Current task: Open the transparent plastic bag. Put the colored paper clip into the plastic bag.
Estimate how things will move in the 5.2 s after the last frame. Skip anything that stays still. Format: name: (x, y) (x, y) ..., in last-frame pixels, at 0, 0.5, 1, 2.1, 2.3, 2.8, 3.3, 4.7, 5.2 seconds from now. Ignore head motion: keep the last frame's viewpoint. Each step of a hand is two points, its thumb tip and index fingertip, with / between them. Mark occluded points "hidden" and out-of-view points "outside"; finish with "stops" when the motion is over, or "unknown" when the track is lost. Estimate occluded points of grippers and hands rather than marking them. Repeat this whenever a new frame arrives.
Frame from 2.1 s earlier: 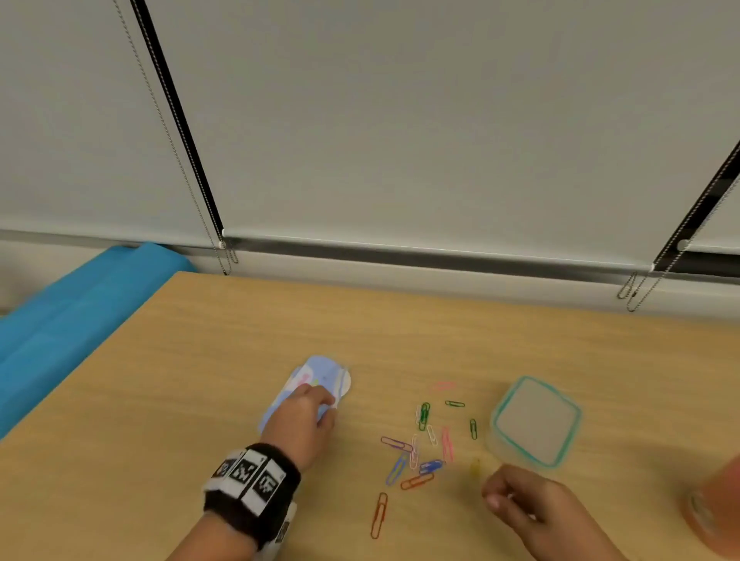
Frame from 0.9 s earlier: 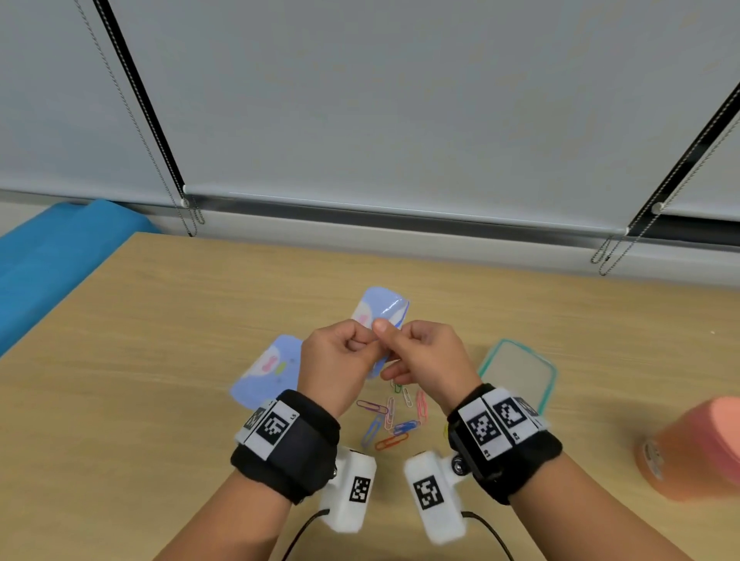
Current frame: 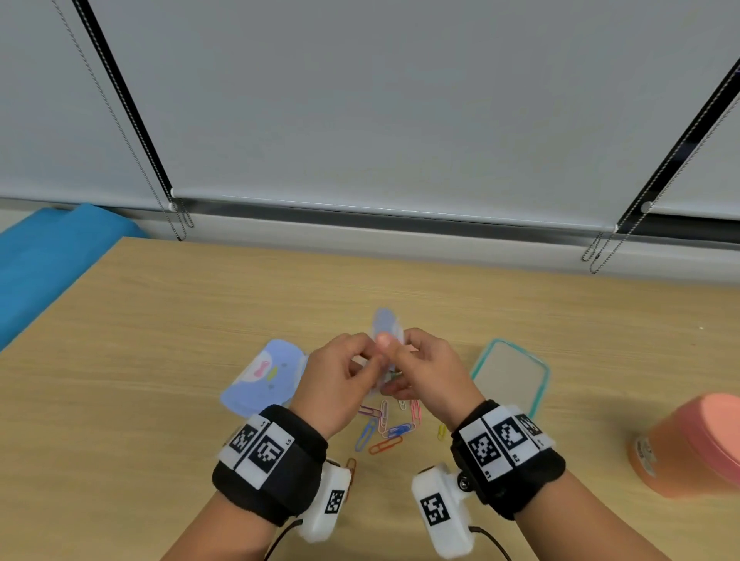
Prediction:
blue zip bag with clear side: (386, 333) (374, 366) (374, 348) (371, 416) (344, 388) (330, 400) (365, 387) (302, 379) (323, 380)
left hand: (384, 353)/(383, 365) (384, 366)/(378, 380) (371, 357)/(359, 370) (389, 446)/(385, 384) (358, 415)/(351, 366) (358, 431)/(334, 366) (397, 421)/(365, 355) (337, 410)/(297, 348) (353, 412)/(320, 349)
right hand: (376, 338)/(381, 355) (375, 342)/(391, 350) (398, 365)/(372, 365) (390, 406)/(358, 416) (398, 388)/(377, 382) (397, 430)/(387, 409) (369, 360)/(370, 370) (359, 422)/(343, 413) (360, 360)/(357, 347)

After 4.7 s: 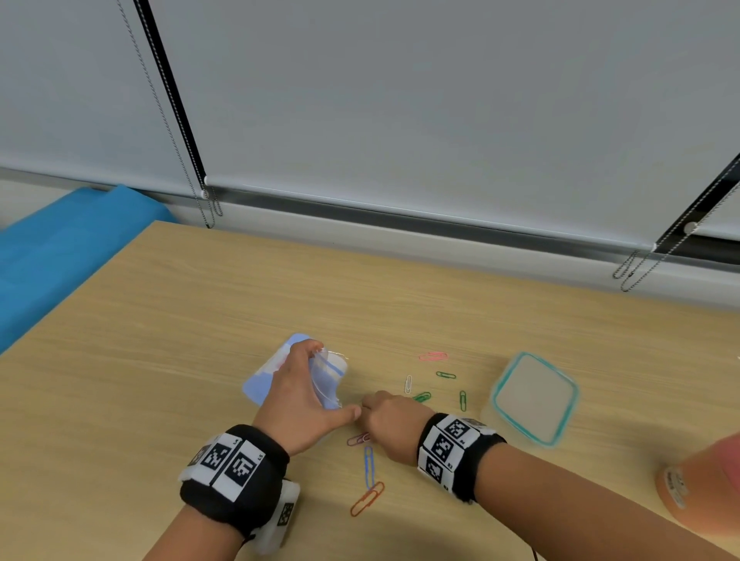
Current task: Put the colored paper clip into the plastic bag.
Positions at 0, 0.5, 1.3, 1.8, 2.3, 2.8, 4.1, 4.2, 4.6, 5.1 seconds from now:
blue zip bag with clear side: (327, 376) (349, 380) (326, 364) (333, 369) (324, 369) (309, 366) (355, 376) (358, 381) (361, 381) (342, 374)
large red paper clip: (368, 499) (368, 499) (368, 499) (364, 480) hidden hidden hidden hidden hidden hidden
light blue paper clip: (369, 465) (369, 465) (369, 481) (370, 486) hidden hidden hidden hidden hidden hidden
left hand: (361, 410)/(324, 345) (377, 415)/(347, 348) (361, 398)/(320, 333) (365, 405)/(326, 338) (357, 403)/(315, 337) (342, 400)/(298, 335) (399, 407)/(346, 342) (402, 413)/(347, 347) (405, 413)/(351, 346) (385, 403)/(329, 340)
right hand: (380, 424)/(363, 413) (386, 362)/(386, 349) (377, 498)/(373, 486) (390, 461)/(377, 462) (401, 474)/(378, 455) (357, 419)/(347, 415) (443, 429)/(449, 416) (429, 437)/(447, 421) (417, 419)/(410, 414) (423, 422)/(411, 412)

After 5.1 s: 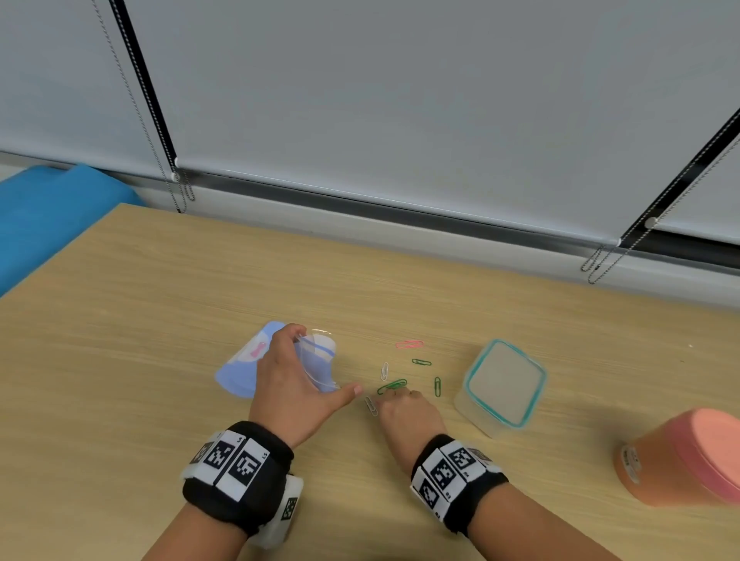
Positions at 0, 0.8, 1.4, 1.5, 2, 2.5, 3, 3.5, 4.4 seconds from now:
blue zip bag with clear side: (318, 360) (309, 359) (309, 358) (308, 357) (325, 368) (346, 368) (334, 361) (330, 360) (325, 358)
left hand: (361, 388)/(305, 326) (353, 387)/(299, 328) (350, 384)/(298, 326) (351, 385)/(299, 326) (366, 402)/(315, 333) (384, 393)/(332, 326) (376, 390)/(320, 328) (371, 389)/(317, 328) (366, 387)/(313, 328)
right hand: (398, 407)/(387, 398) (373, 393)/(375, 395) (377, 395)/(369, 383) (378, 400)/(368, 380) (388, 371)/(380, 373) (334, 338)/(347, 345) (416, 427)/(423, 423) (422, 420)/(414, 421) (391, 428)/(385, 413)

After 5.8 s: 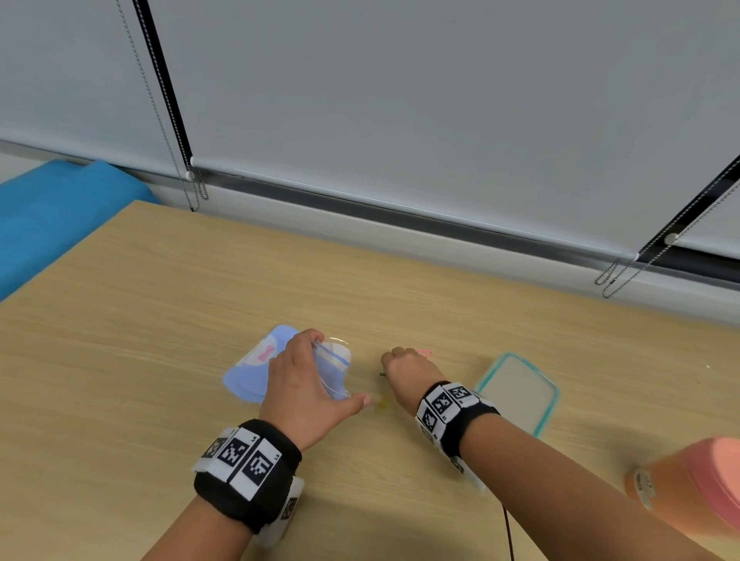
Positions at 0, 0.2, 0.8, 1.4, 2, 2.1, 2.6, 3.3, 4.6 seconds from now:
blue zip bag with clear side: (333, 368) (333, 368) (328, 371) (349, 376) (356, 372) (354, 370) (357, 374) (363, 376) (361, 382)
large green paper clip: (384, 375) (381, 378) hidden hidden (354, 374) (351, 373) (353, 374) (360, 378) (355, 388)
small green paper clip: (446, 398) (446, 398) (446, 398) (446, 398) (446, 398) (446, 398) (446, 398) (433, 401) (434, 418)
light pink paper clip: (424, 353) (424, 353) (424, 353) (424, 353) (424, 353) (426, 356) (432, 374) hidden hidden
left hand: (371, 397)/(323, 334) (371, 398)/(323, 335) (366, 402)/(319, 338) (390, 407)/(340, 337) (394, 409)/(348, 339) (392, 407)/(345, 338) (393, 411)/(348, 341) (399, 413)/(353, 341) (398, 421)/(352, 346)
right hand: (406, 371)/(391, 362) (400, 376)/(388, 370) (386, 406)/(378, 394) (349, 365)/(347, 351) (438, 357)/(435, 350) (427, 349)/(419, 344) (458, 379)/(432, 369) (451, 392)/(439, 387) (455, 408)/(440, 402)

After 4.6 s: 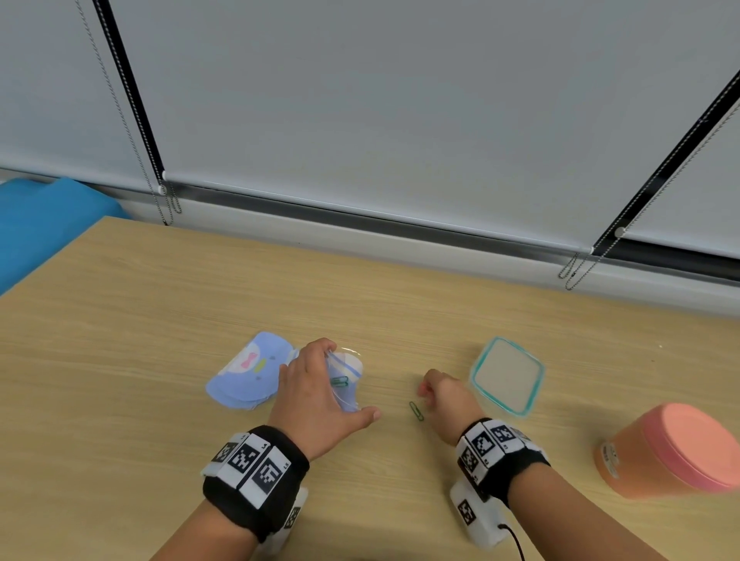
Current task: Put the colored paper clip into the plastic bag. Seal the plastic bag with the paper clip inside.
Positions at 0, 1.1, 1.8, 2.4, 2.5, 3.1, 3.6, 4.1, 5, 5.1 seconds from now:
blue zip bag with clear side: (345, 378) (343, 372) (346, 365) (370, 356) (374, 356) (392, 371) (402, 381) (408, 376) (400, 405) (398, 399)
large green paper clip: (339, 382) (337, 379) (346, 371) (355, 364) (358, 364) hidden hidden (376, 387) (372, 411) (369, 408)
left hand: (382, 412)/(334, 344) (378, 409)/(332, 341) (384, 398)/(336, 331) (348, 344)/(351, 344) (339, 345)/(353, 350) (373, 365)/(359, 374) (388, 365)/(385, 374) (370, 367)/(361, 374) (354, 379)/(343, 389) (355, 376)/(344, 383)
right hand: (435, 399)/(421, 395) (411, 398)/(415, 388) (344, 345)/(345, 362) (390, 349)/(384, 358) (395, 351)/(386, 357) (402, 348)/(405, 359) (396, 364)/(394, 369) (415, 359)/(417, 367) (410, 388)/(415, 398) (414, 389)/(413, 396)

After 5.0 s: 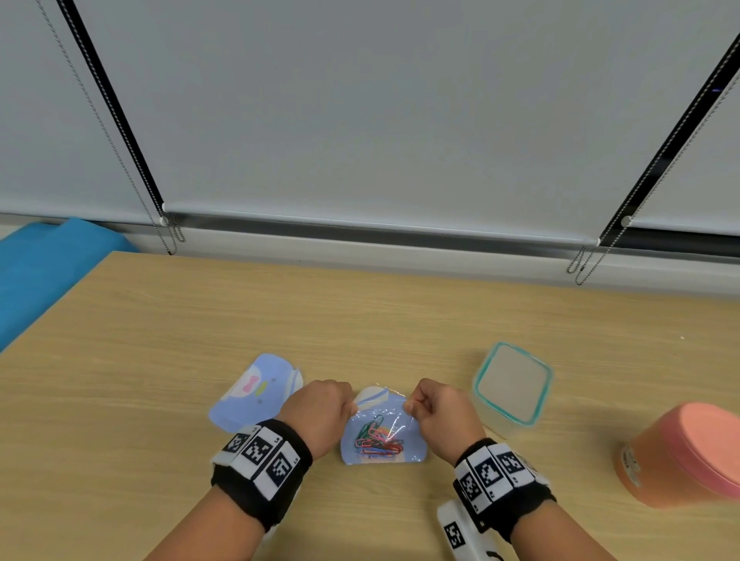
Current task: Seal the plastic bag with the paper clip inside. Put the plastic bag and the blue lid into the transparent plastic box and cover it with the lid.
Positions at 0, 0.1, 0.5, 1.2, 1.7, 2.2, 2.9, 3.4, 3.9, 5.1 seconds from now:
blue zip bag with clear side: (382, 429) (381, 423) (359, 408) stops
blue cartoon-printed plastic bag: (254, 393) (254, 393) (254, 393) (254, 393) (254, 393) (254, 393) (254, 393) (264, 397) (312, 353) (414, 484)
teal-rimmed box lid: (513, 383) (513, 383) (513, 383) (457, 419) (464, 425) (451, 435) (437, 433) (423, 434) (510, 373) (442, 452)
transparent plastic box: (509, 394) (509, 394) (509, 394) (461, 433) (470, 435) (458, 450) (425, 450) stops
large green paper clip: (369, 430) (366, 427) (346, 415) (346, 415) (346, 415) (346, 415) (346, 415) (346, 415) (346, 415) hidden
left hand: (353, 397)/(341, 409) (354, 394)/(342, 402) (337, 382)/(344, 366) (433, 417)/(424, 409) (425, 397)/(394, 404) (415, 426)/(408, 415) (323, 369)/(294, 354) (246, 389)/(226, 379) (293, 335)/(293, 340) (438, 441)/(433, 422)
right hand: (411, 402)/(415, 413) (416, 403)/(414, 411) (457, 370)/(463, 356) (484, 421)/(479, 411) (489, 434)/(518, 401) (478, 436)/(476, 427) (439, 504)/(430, 369) (445, 503)/(385, 391) (473, 421)/(504, 302) (442, 508)/(418, 387)

